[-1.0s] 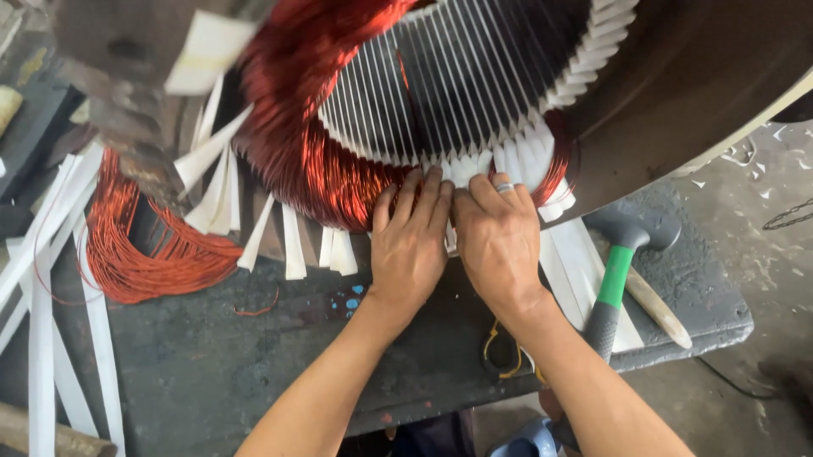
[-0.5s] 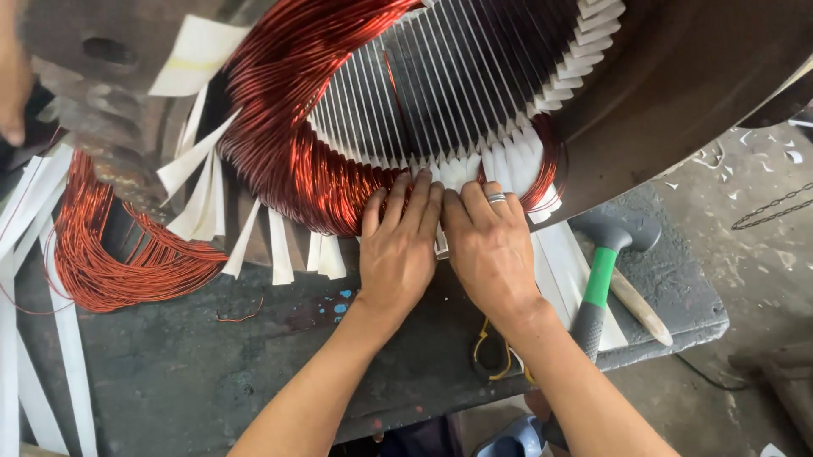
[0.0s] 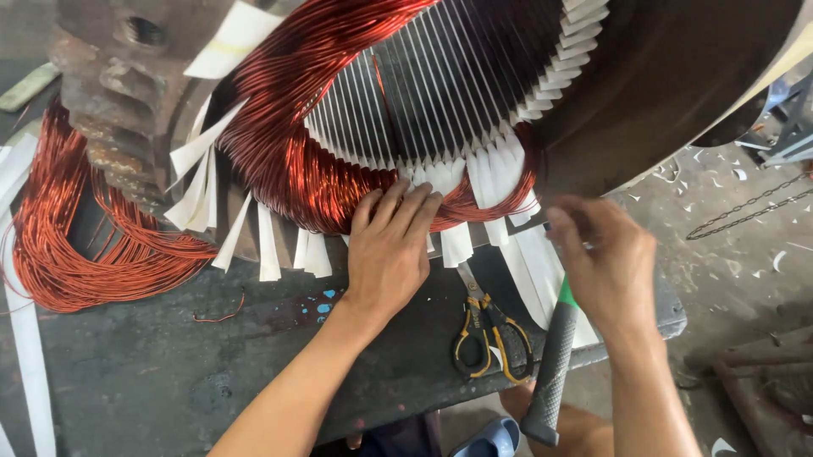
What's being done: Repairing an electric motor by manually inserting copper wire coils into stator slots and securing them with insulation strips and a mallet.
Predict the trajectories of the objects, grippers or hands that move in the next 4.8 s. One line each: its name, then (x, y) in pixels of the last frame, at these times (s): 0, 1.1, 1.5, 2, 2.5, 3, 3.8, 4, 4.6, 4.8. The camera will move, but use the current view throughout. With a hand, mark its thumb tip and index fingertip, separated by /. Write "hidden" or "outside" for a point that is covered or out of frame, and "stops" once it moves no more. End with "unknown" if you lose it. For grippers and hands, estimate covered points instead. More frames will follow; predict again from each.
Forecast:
left hand: (416, 222)/(439, 196) (441, 224)/(451, 214) (443, 222)/(445, 220) (466, 244)/(451, 197) (455, 235)/(451, 198) (448, 232)/(450, 199) stops
right hand: (554, 214)/(555, 205) (480, 228)/(478, 204) (468, 220)/(466, 208) (455, 218)/(458, 208) (452, 224)/(465, 204) (451, 219)/(467, 211) (448, 220)/(474, 214) stops

